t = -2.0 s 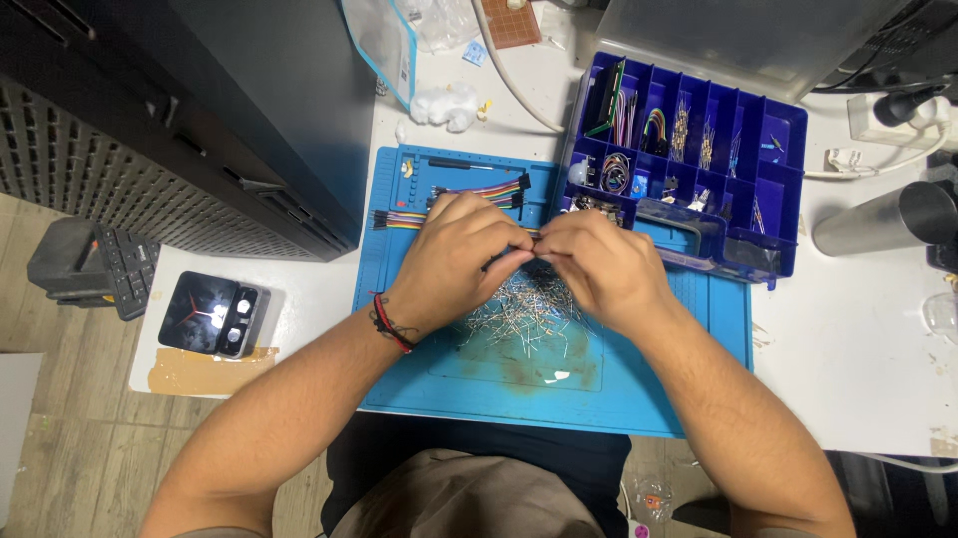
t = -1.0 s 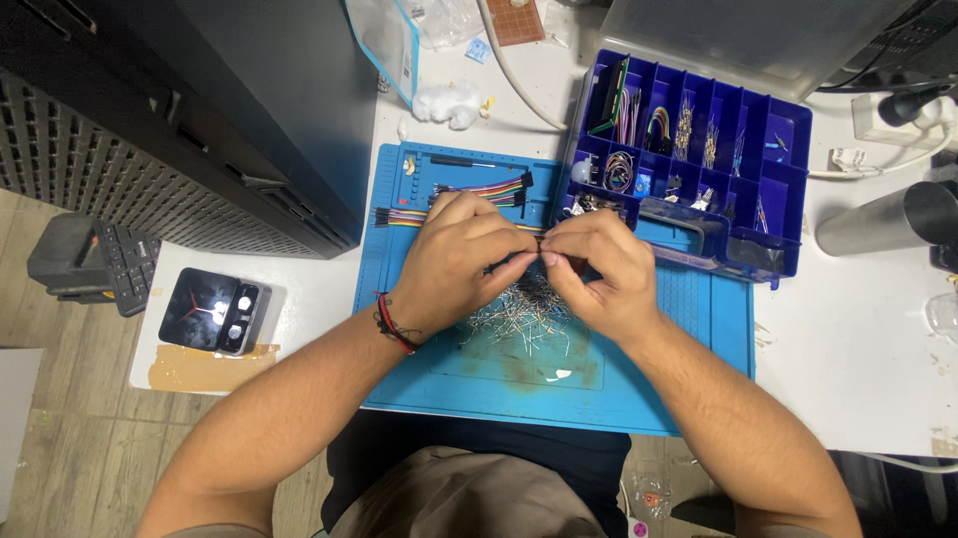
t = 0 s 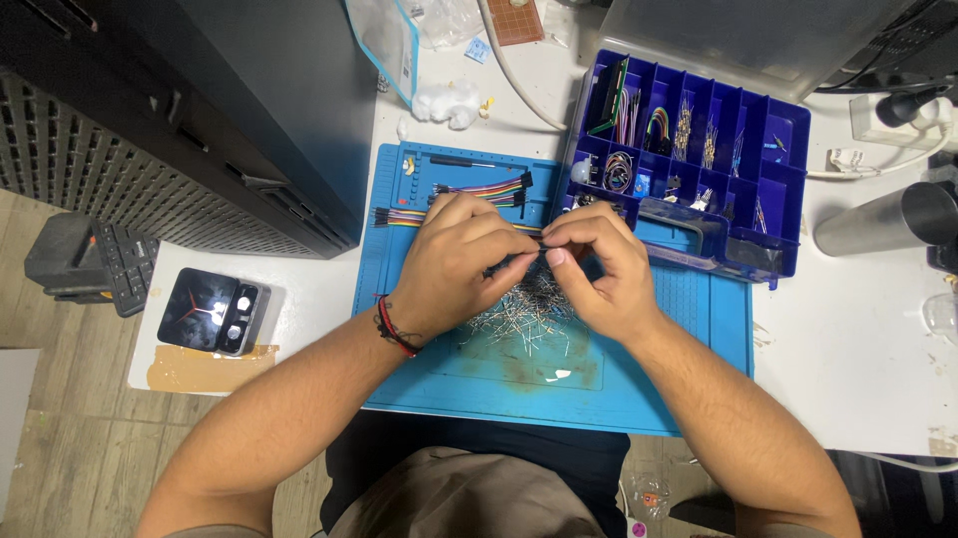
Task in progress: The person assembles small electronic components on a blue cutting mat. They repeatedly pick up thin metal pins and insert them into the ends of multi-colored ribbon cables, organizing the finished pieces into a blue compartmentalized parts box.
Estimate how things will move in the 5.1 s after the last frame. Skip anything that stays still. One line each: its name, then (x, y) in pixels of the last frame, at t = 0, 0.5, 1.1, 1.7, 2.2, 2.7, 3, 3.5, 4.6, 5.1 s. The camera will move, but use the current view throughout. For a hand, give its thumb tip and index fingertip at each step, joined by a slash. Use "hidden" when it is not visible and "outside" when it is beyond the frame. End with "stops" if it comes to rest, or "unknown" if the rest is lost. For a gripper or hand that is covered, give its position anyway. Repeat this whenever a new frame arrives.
left hand: (528, 251)/(532, 246) (529, 252)/(533, 250) (530, 253)/(532, 248) (528, 251)/(530, 245) (528, 251)/(530, 243) (531, 252)/(533, 246) (531, 249)/(535, 242) (530, 247)/(537, 240) (520, 225)/(523, 203) (456, 184)/(469, 154)
right hand: (554, 243)/(548, 244) (553, 238)/(547, 243) (548, 246)/(546, 246) (550, 245)/(545, 244) (551, 242)/(544, 241) (550, 242)/(546, 242) (553, 236)/(549, 236) (550, 241)/(551, 242) (718, 144)/(715, 151) (752, 133)/(757, 105)

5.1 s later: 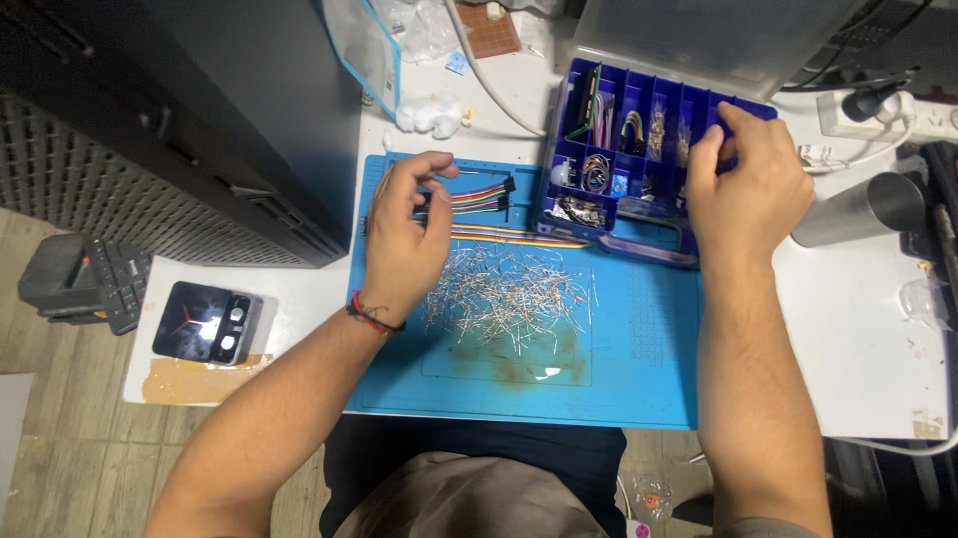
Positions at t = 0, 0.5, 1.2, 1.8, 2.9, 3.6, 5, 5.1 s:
short rainbow ribbon cable: (472, 194) (472, 194) (472, 194) (472, 194) (472, 194) (472, 194) (495, 202) (512, 222)
left hand: (438, 191)/(449, 162) (446, 206)/(457, 204) (409, 223)/(423, 226) (423, 226)/(433, 228) (477, 267)/(477, 265) (439, 214)/(448, 201) (479, 218)/(488, 201) (493, 229)/(504, 213)
right hand: (719, 132)/(722, 106) (640, 165)/(633, 155) (615, 181)/(606, 174) (610, 183)/(604, 177) (567, 229)/(555, 224) (514, 286)/(493, 253) (540, 236)/(581, 172) (542, 240)/(561, 206)

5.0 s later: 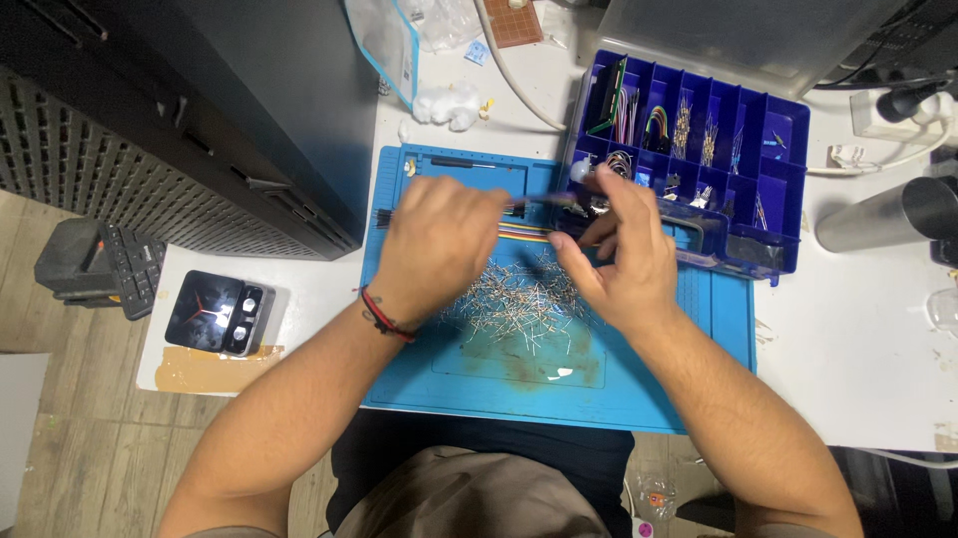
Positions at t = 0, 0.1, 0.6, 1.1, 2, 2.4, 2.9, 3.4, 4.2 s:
short rainbow ribbon cable: (521, 200) (537, 222) (526, 239) (551, 261) (664, 124) (662, 120) (658, 114) (654, 105) (654, 105)
short purple-white ribbon cable: (484, 206) (484, 206) (484, 206) (484, 206) (484, 206) (484, 206) (484, 206) (484, 206) (524, 230)
left hand: (499, 214)/(508, 197) (513, 226)/(525, 210) (516, 232)/(526, 207) (543, 271)/(566, 241) (541, 277)/(538, 246) (540, 277)/(532, 255) (489, 200)/(491, 198) (468, 209)/(457, 204) (514, 228)/(517, 220)
right hand: (560, 234)/(606, 169) (562, 238)/(583, 204) (526, 272)/(528, 267) (547, 255)/(551, 245) (664, 120)/(676, 111) (672, 106)/(685, 97) (663, 135)/(649, 126) (654, 128)/(655, 97) (544, 238)/(550, 226)

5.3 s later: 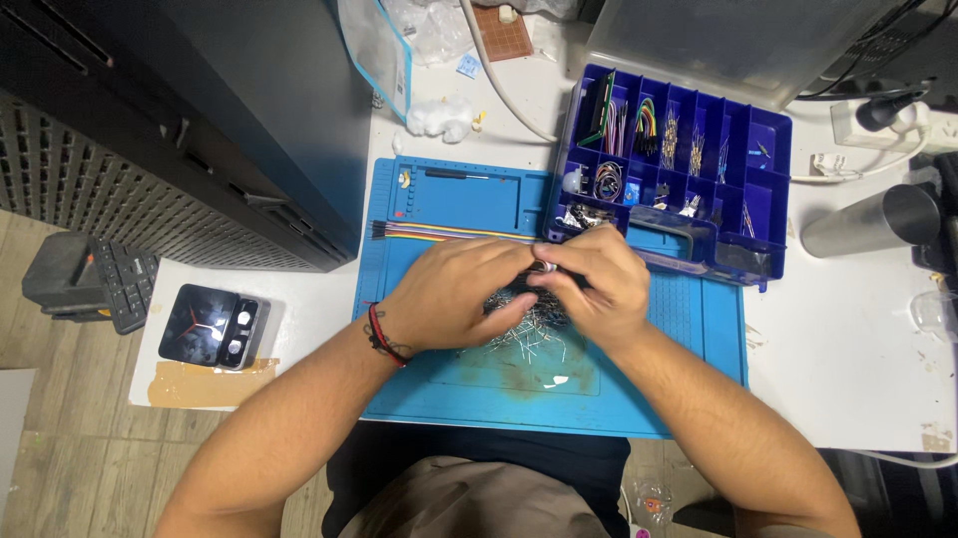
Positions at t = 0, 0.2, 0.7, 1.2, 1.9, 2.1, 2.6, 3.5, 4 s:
short purple-white ribbon cable: (548, 266) (553, 276) (540, 265) (632, 133) (619, 107) (619, 104) (626, 97) (631, 108) (631, 108)
left hand: (533, 296)/(548, 257) (528, 270)/(542, 250) (522, 267)/(544, 250) (511, 238)/(505, 215) (511, 243)/(499, 238) (511, 243)/(497, 238) (487, 225)/(484, 213) (478, 251)/(473, 243) (482, 251)/(477, 243)
right hand: (534, 272)/(539, 252) (545, 272)/(540, 263) (541, 282)/(545, 264) (643, 141)/(641, 127) (620, 112)/(614, 92) (628, 124)/(618, 94) (638, 111)/(629, 78) (629, 253)/(625, 248) (571, 298)/(564, 290)

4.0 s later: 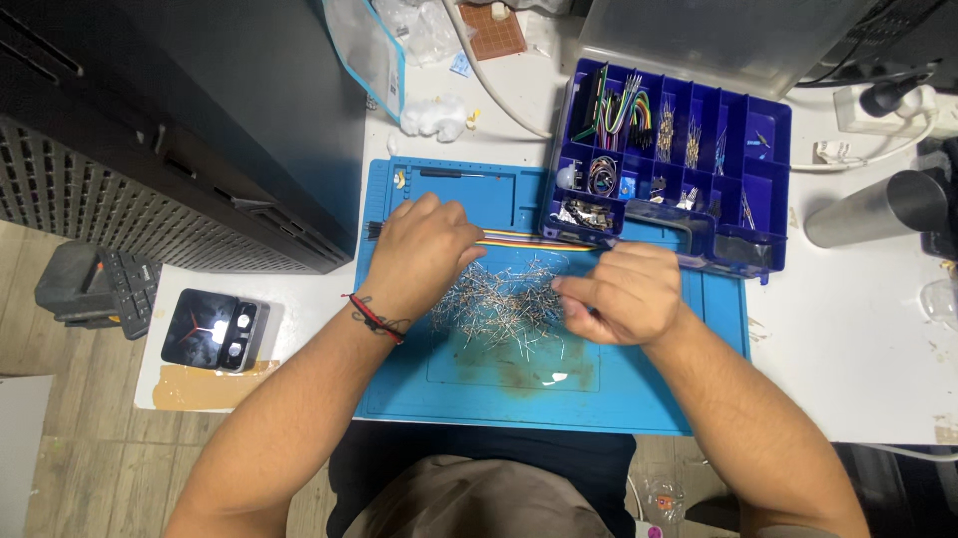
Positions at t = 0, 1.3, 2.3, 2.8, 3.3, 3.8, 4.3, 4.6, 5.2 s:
small resistor with thin metal leads: hidden hidden (516, 261) (522, 261) (524, 270) (531, 274) (533, 279) (531, 280) (528, 273)
left hand: (478, 250)/(472, 242) (484, 283)/(482, 273) (502, 248)/(512, 249) (509, 268)/(516, 258) (519, 269)/(524, 257) (524, 275)/(536, 262) (524, 271)/(530, 266) stops
right hand: (563, 296)/(557, 287) (521, 293)/(529, 292) (529, 265)/(528, 264) (529, 259)/(523, 259) (528, 269)/(527, 267) (536, 270)/(537, 274) (526, 275)/(533, 268) (523, 279)/(530, 272) (533, 269)/(536, 271)

